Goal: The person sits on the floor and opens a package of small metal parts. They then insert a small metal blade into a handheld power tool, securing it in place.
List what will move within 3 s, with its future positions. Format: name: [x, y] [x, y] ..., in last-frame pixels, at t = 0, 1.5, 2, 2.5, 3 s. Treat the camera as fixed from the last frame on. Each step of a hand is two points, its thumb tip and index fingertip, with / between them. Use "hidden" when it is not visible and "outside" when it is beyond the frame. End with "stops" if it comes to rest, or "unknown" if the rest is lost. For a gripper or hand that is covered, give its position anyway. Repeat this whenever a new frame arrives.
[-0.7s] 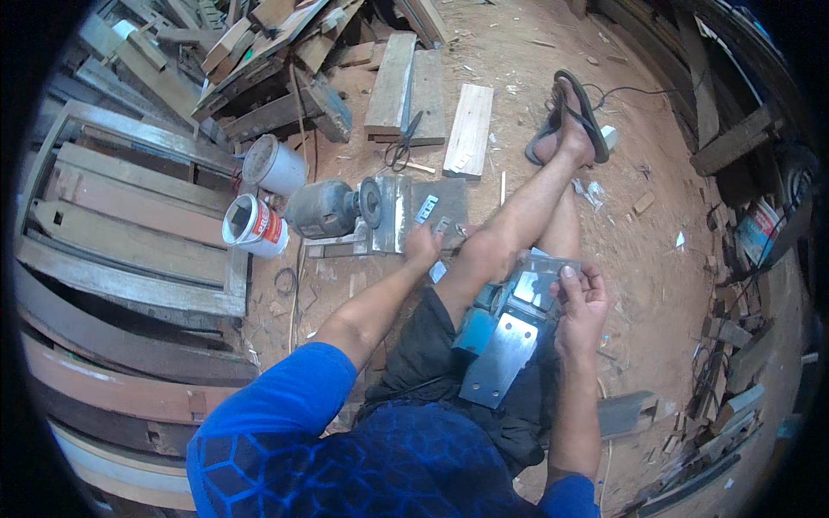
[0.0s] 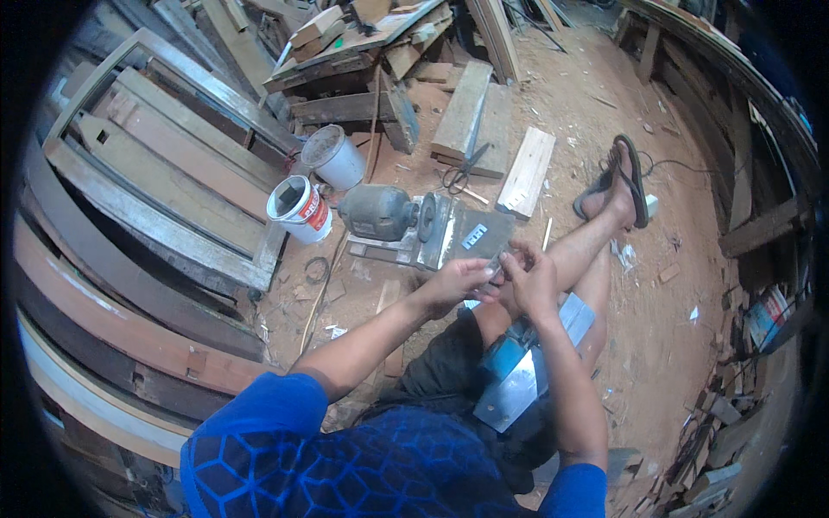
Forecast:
teal and silver electric hand planer: [531, 364] [531, 364] [531, 364] [525, 355] [550, 303]
left hand: [490, 268]/[500, 272] [371, 60]/[376, 66] [499, 244]/[504, 248] [545, 320]/[532, 304] [571, 261]/[572, 260]
right hand: [506, 257]/[510, 246] [642, 350]/[638, 350] [600, 346]/[597, 342] [568, 363]/[571, 351] [590, 329]/[579, 314]

